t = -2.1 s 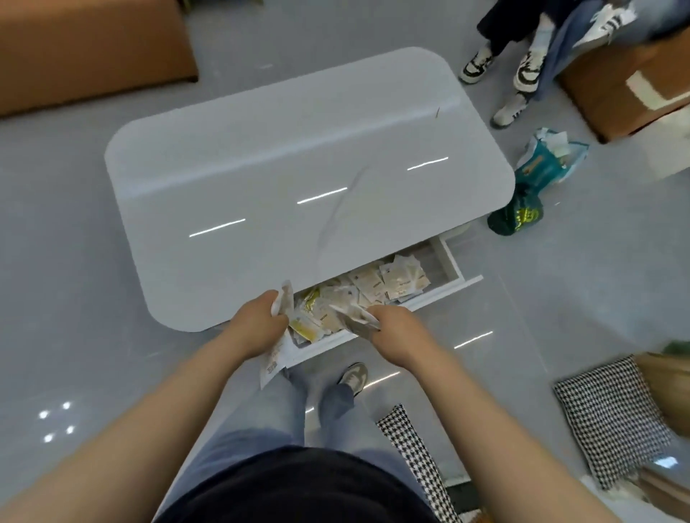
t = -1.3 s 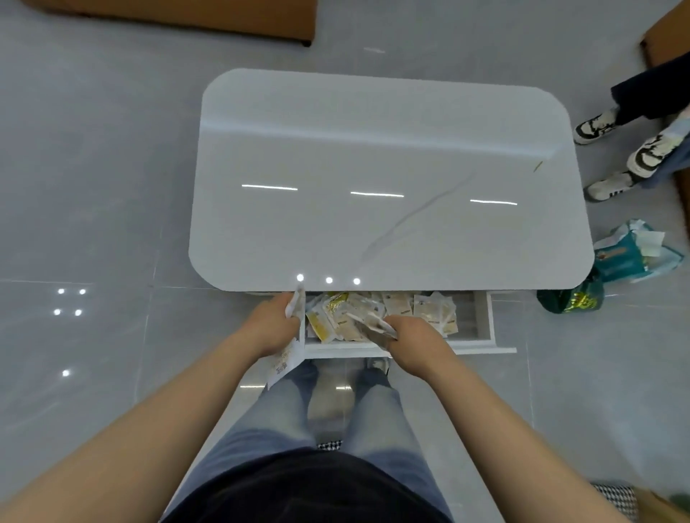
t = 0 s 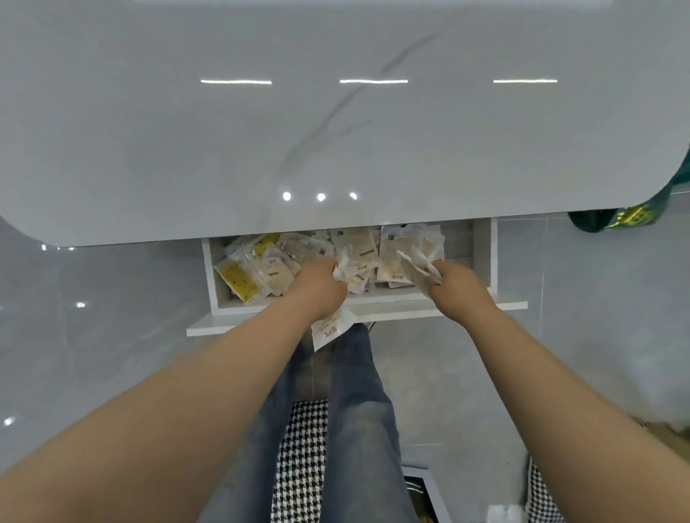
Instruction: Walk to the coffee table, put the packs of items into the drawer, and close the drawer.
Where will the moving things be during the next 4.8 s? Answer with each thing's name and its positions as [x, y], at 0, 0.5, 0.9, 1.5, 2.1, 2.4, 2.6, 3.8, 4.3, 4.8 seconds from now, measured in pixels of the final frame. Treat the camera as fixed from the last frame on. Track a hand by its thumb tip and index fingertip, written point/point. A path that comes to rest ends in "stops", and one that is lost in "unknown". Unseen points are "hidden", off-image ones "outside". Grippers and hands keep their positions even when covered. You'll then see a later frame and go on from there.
bunch of white and yellow packets: [337, 302] [388, 276] [393, 268] [405, 255] [393, 272] hidden hidden hidden hidden hidden
bunch of white and yellow packets: [422, 267] [442, 258] [443, 257] [455, 257] [466, 250] [466, 250] [466, 250] hidden hidden hidden
left hand: [338, 280]/[338, 263] [392, 262]/[388, 256] [404, 253]/[392, 244] [406, 265]/[387, 241] [342, 308]/[333, 276] [212, 387]/[203, 337] outside/[0, 424] unknown
right hand: [434, 282]/[429, 284] [453, 265]/[447, 267] [463, 255]/[455, 255] [468, 269]/[469, 253] [432, 285]/[422, 260] [309, 333]/[296, 288] [71, 435]/[80, 353] unknown

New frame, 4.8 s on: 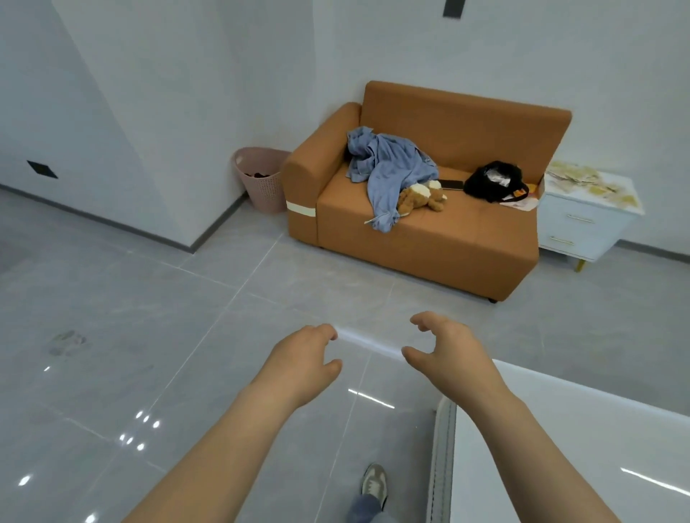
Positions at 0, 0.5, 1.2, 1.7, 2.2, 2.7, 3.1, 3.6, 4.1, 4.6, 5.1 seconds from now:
left hand: [342, 353]/[337, 326] [421, 239]/[417, 226] [467, 164]/[470, 160] [533, 143]/[533, 140] [568, 126]/[569, 124] [595, 121]/[595, 121] [634, 128]/[630, 127] [644, 135]/[636, 135] [621, 132]/[613, 133] [599, 145]/[586, 147] [588, 171]/[573, 170]
right hand: [404, 343]/[410, 310] [472, 238]/[478, 221] [503, 173]/[514, 167] [563, 152]/[573, 149] [597, 132]/[607, 129] [625, 129]/[634, 127] [671, 132]/[674, 129] [681, 136]/[680, 134] [662, 131]/[661, 131] [642, 148]/[643, 149] [627, 176]/[632, 178]

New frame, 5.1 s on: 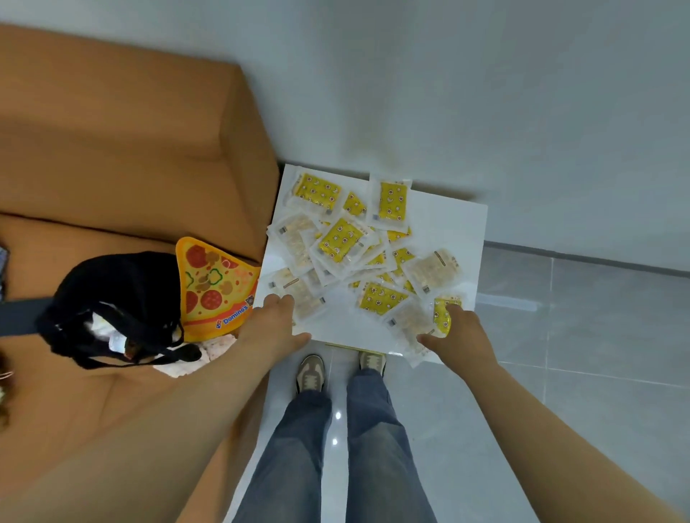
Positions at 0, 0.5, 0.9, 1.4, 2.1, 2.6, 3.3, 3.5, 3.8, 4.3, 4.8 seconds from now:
stack of white and yellow packets: [296, 293] [296, 293] [310, 296] [312, 309] [310, 314] [316, 308] [350, 248] [351, 251] [347, 251] [332, 260] [328, 278]
stack of white and yellow packets: [410, 324] [410, 324] [403, 321] [392, 316] [377, 312] [376, 312] [376, 313] [376, 312] [378, 313] [384, 316] [391, 304]
left hand: [311, 331]/[288, 303] [327, 302]/[287, 268] [328, 310]/[288, 277] [328, 319]/[291, 287] [328, 320]/[290, 294] [329, 320]/[313, 307] [363, 255]/[322, 222] [361, 259]/[326, 223] [356, 259]/[327, 230] [342, 263]/[313, 243] [337, 283]/[317, 270]
right hand: [418, 336]/[445, 307] [405, 319]/[460, 289] [400, 319]/[450, 292] [392, 322]/[408, 299] [380, 316]/[394, 286] [379, 317]/[394, 288] [380, 317]/[393, 288] [379, 314]/[393, 287] [378, 316]/[392, 289] [380, 320]/[397, 300] [385, 307]/[405, 284]

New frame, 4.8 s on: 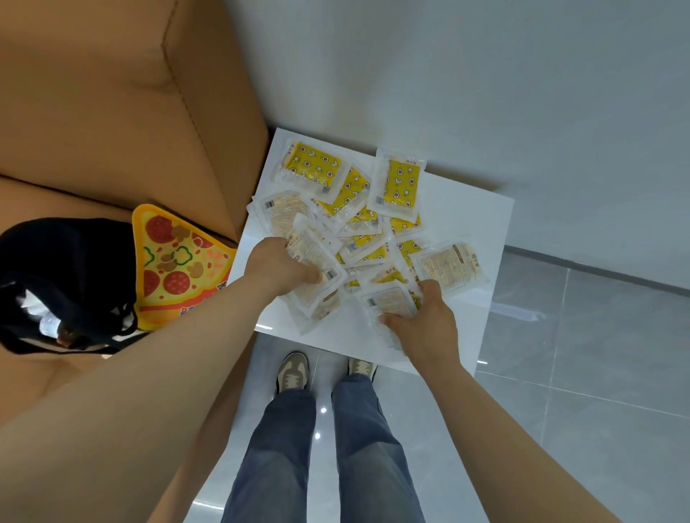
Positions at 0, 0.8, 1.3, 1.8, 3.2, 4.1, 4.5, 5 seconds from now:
stack of white and yellow packets: [315, 270] [358, 272] [342, 309] [71, 464] hidden hidden hidden hidden
stack of white and yellow packets: [389, 308] [436, 276] [444, 297] [349, 401] hidden hidden hidden hidden
left hand: [324, 277]/[303, 259] [369, 276]/[349, 259] [357, 303]/[330, 288] [91, 469]/[54, 399] unknown
right hand: [381, 312]/[409, 285] [435, 285]/[468, 253] [446, 308]/[467, 285] [338, 418]/[369, 332] unknown

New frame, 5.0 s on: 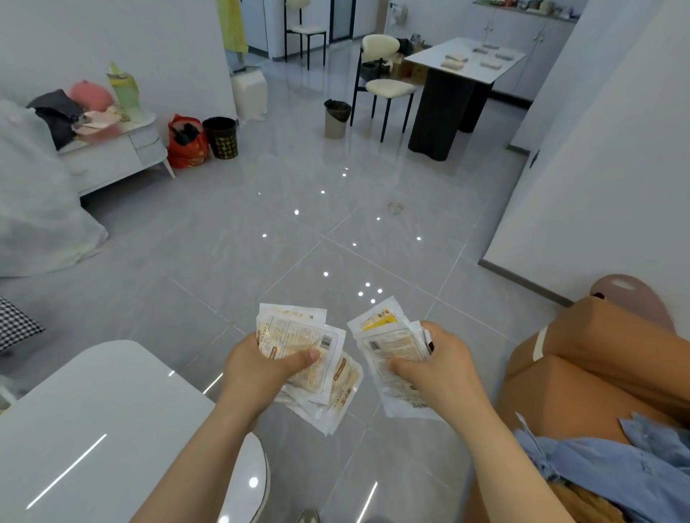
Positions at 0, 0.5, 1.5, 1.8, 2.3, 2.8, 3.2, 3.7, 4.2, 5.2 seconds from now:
stack of white and yellow packets: [306, 359] [311, 254] [162, 204] [115, 195] [55, 203] outside outside outside outside outside
stack of white and yellow packets: [392, 356] [369, 236] [192, 166] [143, 155] [66, 154] outside outside outside outside outside
left hand: [315, 352]/[298, 339] [318, 248]/[304, 244] [165, 194]/[151, 200] [116, 184]/[103, 192] [50, 189]/[38, 200] outside outside outside outside outside
right hand: [392, 365]/[395, 343] [371, 245]/[369, 230] [200, 173]/[191, 164] [154, 162]/[143, 155] [77, 158]/[67, 156] outside outside outside outside outside

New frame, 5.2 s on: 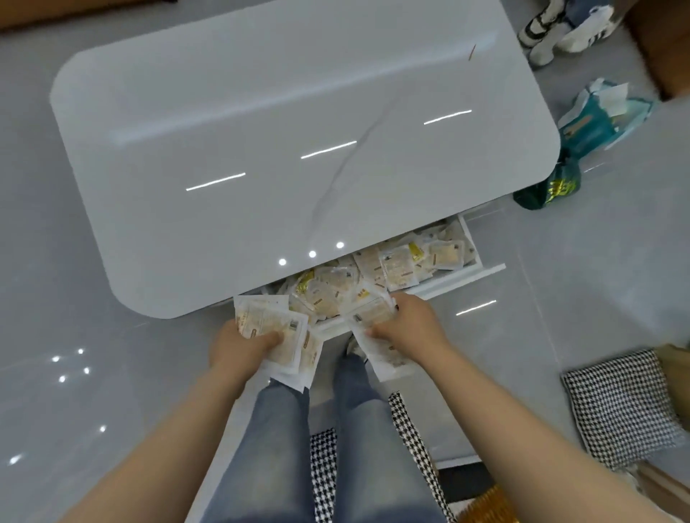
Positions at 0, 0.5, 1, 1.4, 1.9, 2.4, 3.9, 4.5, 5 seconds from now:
stack of white and yellow packets: [278, 338] [288, 324] [297, 315] [296, 300] [309, 294] [309, 294] [309, 294] hidden hidden
stack of white and yellow packets: [373, 327] [357, 293] [344, 292] [342, 286] [338, 277] [338, 276] hidden hidden hidden
left hand: [281, 336]/[272, 324] [292, 320]/[280, 317] [302, 309]/[291, 310] [294, 298]/[286, 300] [303, 308]/[297, 311] [297, 316]/[288, 307] outside outside outside
right hand: [367, 328]/[376, 312] [352, 292]/[357, 282] [338, 289]/[348, 281] [338, 284]/[347, 273] [339, 290]/[344, 268] [340, 299]/[339, 279] outside outside outside

